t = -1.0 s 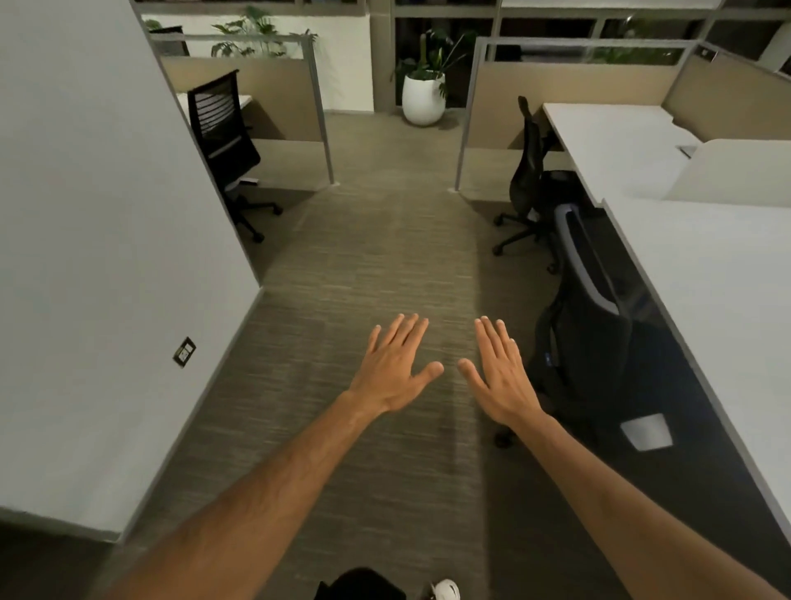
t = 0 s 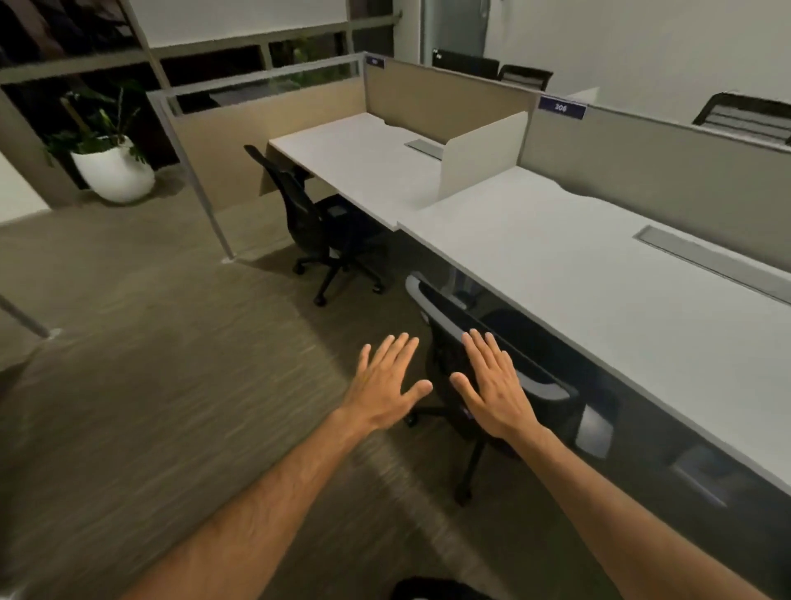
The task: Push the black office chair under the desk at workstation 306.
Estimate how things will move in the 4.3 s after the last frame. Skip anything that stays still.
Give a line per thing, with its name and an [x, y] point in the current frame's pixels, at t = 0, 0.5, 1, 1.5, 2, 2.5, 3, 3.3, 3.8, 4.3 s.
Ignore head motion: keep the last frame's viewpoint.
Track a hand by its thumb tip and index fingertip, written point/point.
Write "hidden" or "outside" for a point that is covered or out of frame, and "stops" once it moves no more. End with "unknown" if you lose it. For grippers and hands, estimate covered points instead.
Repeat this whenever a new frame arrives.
black office chair with gray trim: [497, 377] [497, 377] [497, 377] [485, 364] [487, 359] [502, 353] [523, 346] [528, 341] [528, 338] [534, 400]
left hand: [428, 380]/[413, 337] [480, 330]/[481, 298] [459, 315]/[473, 302] [445, 312]/[462, 303] [448, 304]/[467, 297] [479, 291]/[492, 285] [511, 278]/[518, 274] [522, 270]/[526, 268] [522, 270]/[524, 263] [414, 224]/[408, 210]
right hand: [454, 372]/[467, 333] [510, 342]/[532, 317] [485, 348]/[515, 333] [464, 346]/[498, 336] [470, 340]/[503, 332] [499, 320]/[531, 315] [531, 302]/[557, 298] [543, 292]/[567, 290] [550, 277]/[565, 282] [438, 218]/[440, 213]

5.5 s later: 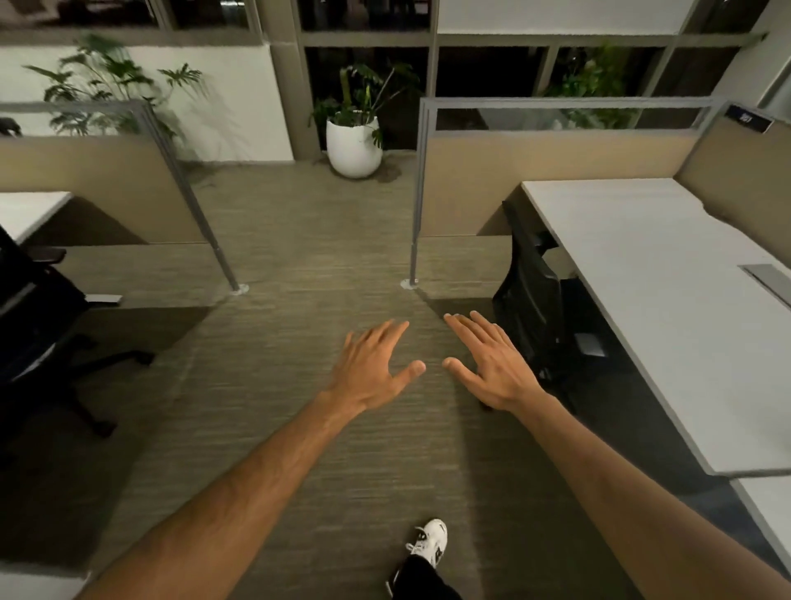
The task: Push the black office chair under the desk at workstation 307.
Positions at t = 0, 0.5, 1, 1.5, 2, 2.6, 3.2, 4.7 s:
left hand: [423, 356]/[405, 316] [405, 236]/[391, 212] [395, 185]/[391, 166] [459, 176]/[470, 162] [516, 196]/[536, 188] [517, 218]/[538, 217] [514, 224]/[529, 231] [554, 212]/[565, 224]
right hand: [447, 351]/[451, 308] [417, 235]/[421, 212] [404, 180]/[415, 167] [464, 169]/[485, 162] [522, 197]/[548, 191] [523, 221]/[548, 224] [527, 239]/[539, 252] [574, 228]/[575, 244]

